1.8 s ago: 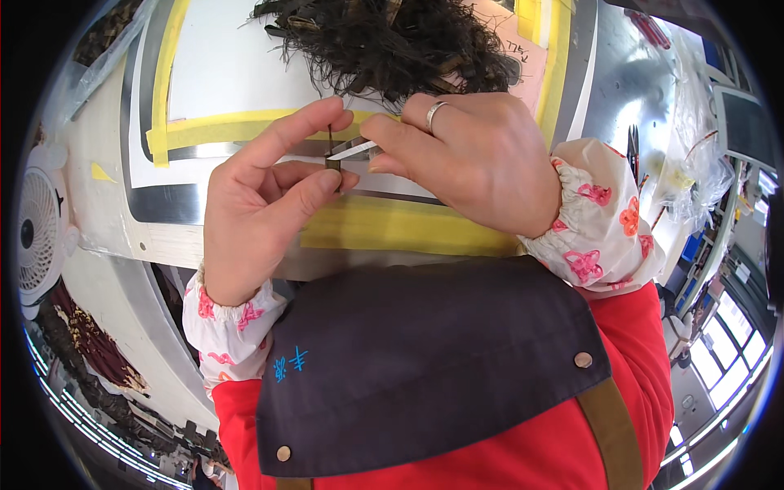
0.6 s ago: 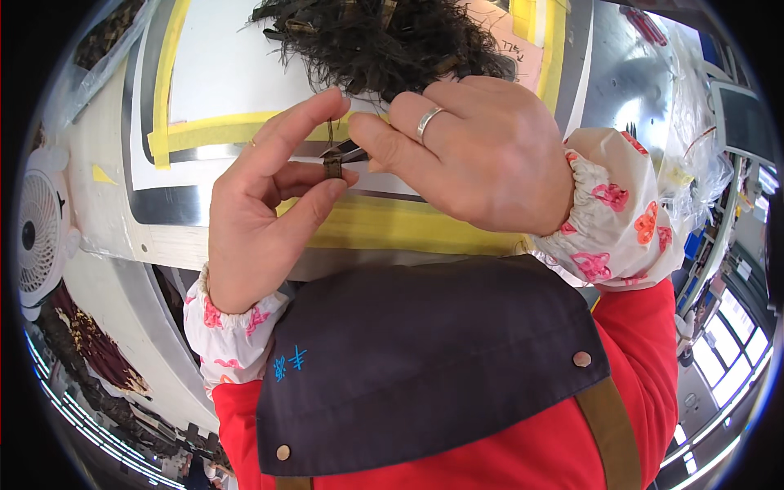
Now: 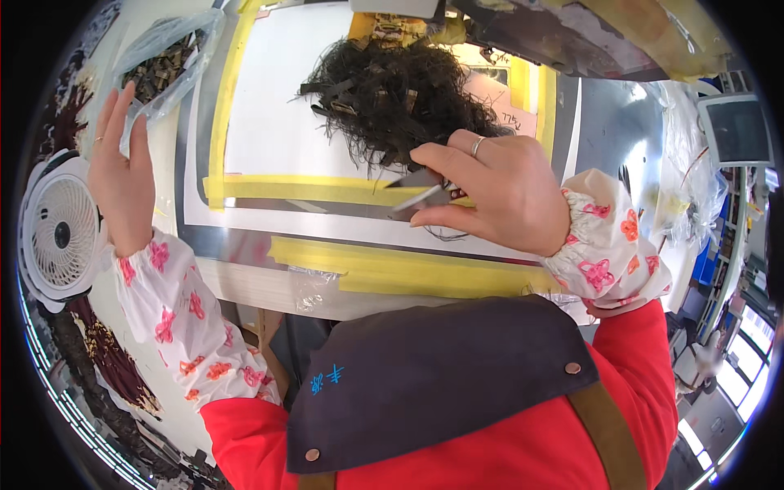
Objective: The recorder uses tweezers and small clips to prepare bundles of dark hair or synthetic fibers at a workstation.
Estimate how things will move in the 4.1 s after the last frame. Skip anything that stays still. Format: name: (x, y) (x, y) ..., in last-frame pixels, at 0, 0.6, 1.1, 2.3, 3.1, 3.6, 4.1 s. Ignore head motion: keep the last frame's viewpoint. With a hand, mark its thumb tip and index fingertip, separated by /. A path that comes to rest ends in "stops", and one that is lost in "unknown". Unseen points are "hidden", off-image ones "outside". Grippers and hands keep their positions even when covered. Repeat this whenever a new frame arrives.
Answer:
metal thread snips: (426, 194) (414, 160) (411, 168) (416, 208) (419, 200) (402, 205) (443, 194)
small dark fabric loop with threads: hidden (363, 131) hidden (388, 217) (385, 217) (387, 218) (400, 210)
left hand: (135, 116)/(136, 90) (352, 150)/(353, 128) (385, 212)/(396, 190) (382, 233)/(393, 170) (383, 232)/(391, 170) (381, 232)/(394, 172) (400, 226)/(413, 162)
right hand: (434, 208)/(426, 160) (413, 156)/(389, 106) (403, 177)/(397, 163) (434, 225)/(431, 200) (452, 207)/(440, 183) (437, 220)/(429, 190) (419, 223)/(428, 210)

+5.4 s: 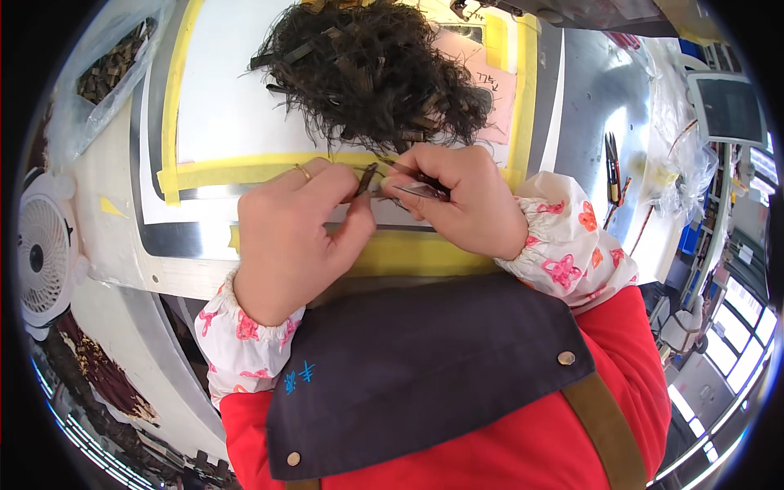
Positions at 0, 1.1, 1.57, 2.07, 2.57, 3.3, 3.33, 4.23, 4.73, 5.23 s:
metal thread snips: (419, 185) (412, 94) (356, 109) (388, 184) (366, 183) (361, 180) (361, 181) (361, 184) (358, 180) (386, 152)
small dark fabric loop with threads: hidden (304, 104) (347, 200) (335, 189) (335, 193) (339, 194) (339, 195) (342, 195) (341, 191) (204, 127)
left hand: (357, 198)/(344, 197) (299, 121)/(301, 92) (334, 198)/(350, 168) (335, 202)/(338, 145) (334, 210)/(343, 145) (339, 209)/(347, 145) (339, 210)/(347, 145) (341, 209)/(349, 142) (341, 209)/(345, 136) (203, 147)/(192, 75)
right hand: (389, 188)/(395, 184) (392, 106)/(368, 54) (339, 128)/(357, 110) (393, 200)/(379, 151) (383, 199)/(383, 169) (388, 200)/(395, 169) (387, 199)/(395, 170) (386, 197)/(390, 170) (404, 183)/(385, 159) (409, 170)/(404, 141)

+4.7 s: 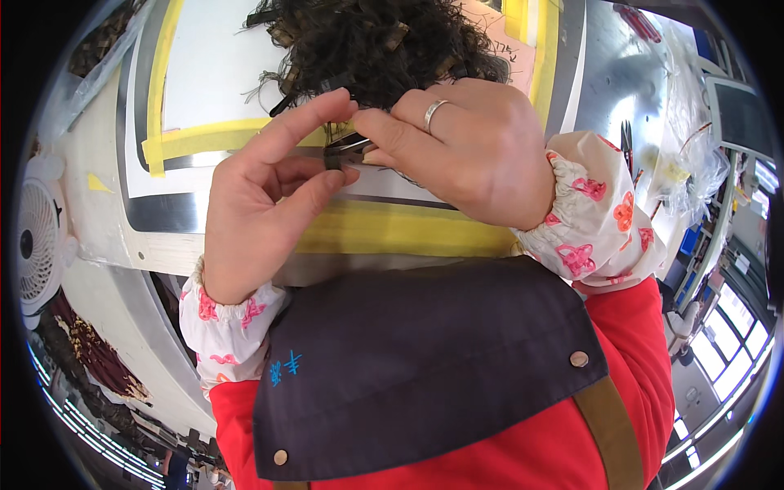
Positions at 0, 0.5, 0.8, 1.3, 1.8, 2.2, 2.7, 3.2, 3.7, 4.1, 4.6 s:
metal thread snips: (353, 147) (386, 117) (369, 102) (346, 131) (379, 94) (362, 153) (358, 148) (356, 151) (353, 147) (346, 152) (367, 142)
small dark fabric loop with threads: (333, 159) (182, 92) hidden hidden hidden hidden hidden hidden hidden hidden hidden
small dark fabric loop with threads: hidden hidden hidden hidden (340, 188) (319, 164) (320, 165) (322, 168) (322, 165) (328, 167) (318, 191)
left hand: (332, 180)/(340, 98) (181, 114)/(171, 37) (197, 98)/(198, 77) (293, 151)/(291, 129) (329, 204)/(352, 161) (316, 189)/(320, 120) (316, 189)/(323, 113) (318, 190)/(325, 114) (317, 188)/(327, 107) (322, 193)/(333, 104) (297, 199)/(316, 103)
right hand: (405, 152)/(385, 125) (411, 139)/(408, 105) (392, 127)/(383, 86) (333, 155)/(312, 102) (363, 115)/(359, 83) (380, 182)/(386, 140) (373, 170)/(387, 139) (375, 173)/(391, 141) (391, 168)/(382, 128) (398, 161)/(383, 130) (407, 155)/(408, 126)

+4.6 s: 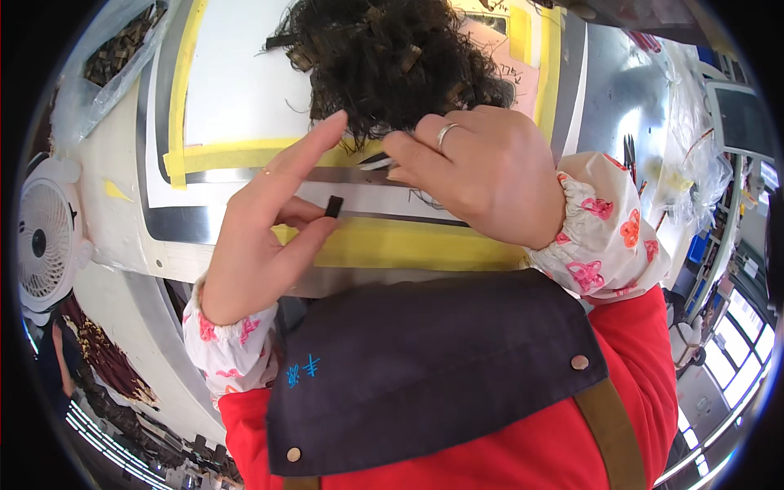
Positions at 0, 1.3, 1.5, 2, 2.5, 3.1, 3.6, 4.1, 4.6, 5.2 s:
metal thread snips: (379, 162) (378, 116) (380, 129) (416, 115) (370, 185) (370, 173) (394, 148) (399, 199) (381, 192) (377, 182)
small dark fabric loop with threads: hidden (327, 141) (330, 154) (340, 162) (332, 175) (309, 178) (353, 220) (348, 202) stops
left hand: (313, 213)/(331, 125) (288, 151)/(279, 120) (306, 170)/(310, 149) (321, 180)/(317, 156) (323, 181)/(317, 163) (307, 198)/(290, 192) (349, 228)/(354, 197) (344, 224)/(353, 160) (346, 217)/(353, 145) (345, 218)/(352, 142)
right hand: (416, 173)/(416, 147) (345, 136)/(356, 132) (349, 145)/(361, 144) (380, 123)/(373, 75) (366, 189)/(350, 168) (374, 176)/(349, 161) (385, 150)/(372, 135) (405, 232)/(384, 161) (400, 211)/(402, 178) (420, 196)/(403, 171)

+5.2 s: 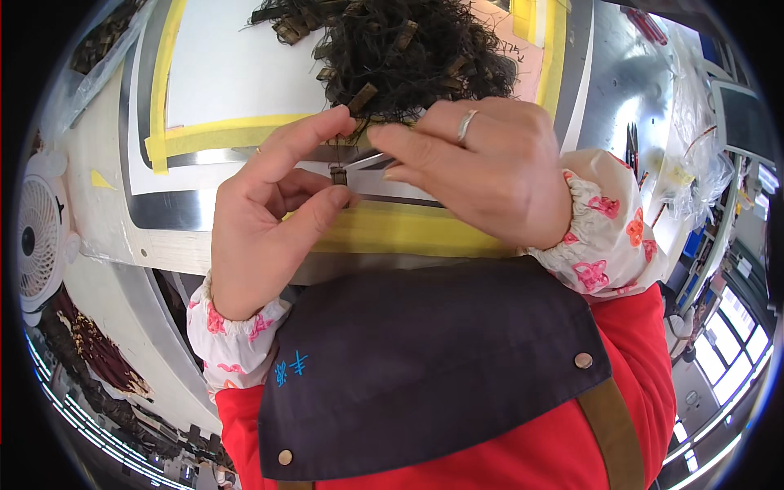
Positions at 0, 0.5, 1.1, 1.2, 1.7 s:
metal thread snips: (371, 160) (361, 169) (379, 132) (383, 126) (405, 96)
small dark fabric loop with threads: (339, 176) (344, 180) (332, 183) (283, 160) hidden
left hand: (336, 199)/(345, 117) (338, 202)/(349, 120) (319, 191)/(333, 95) (274, 169)/(293, 88) (231, 104)/(227, 89)
right hand: (418, 176)/(399, 148) (409, 183)/(392, 148) (408, 173)/(387, 135) (411, 149)/(398, 104) (419, 120)/(413, 69)

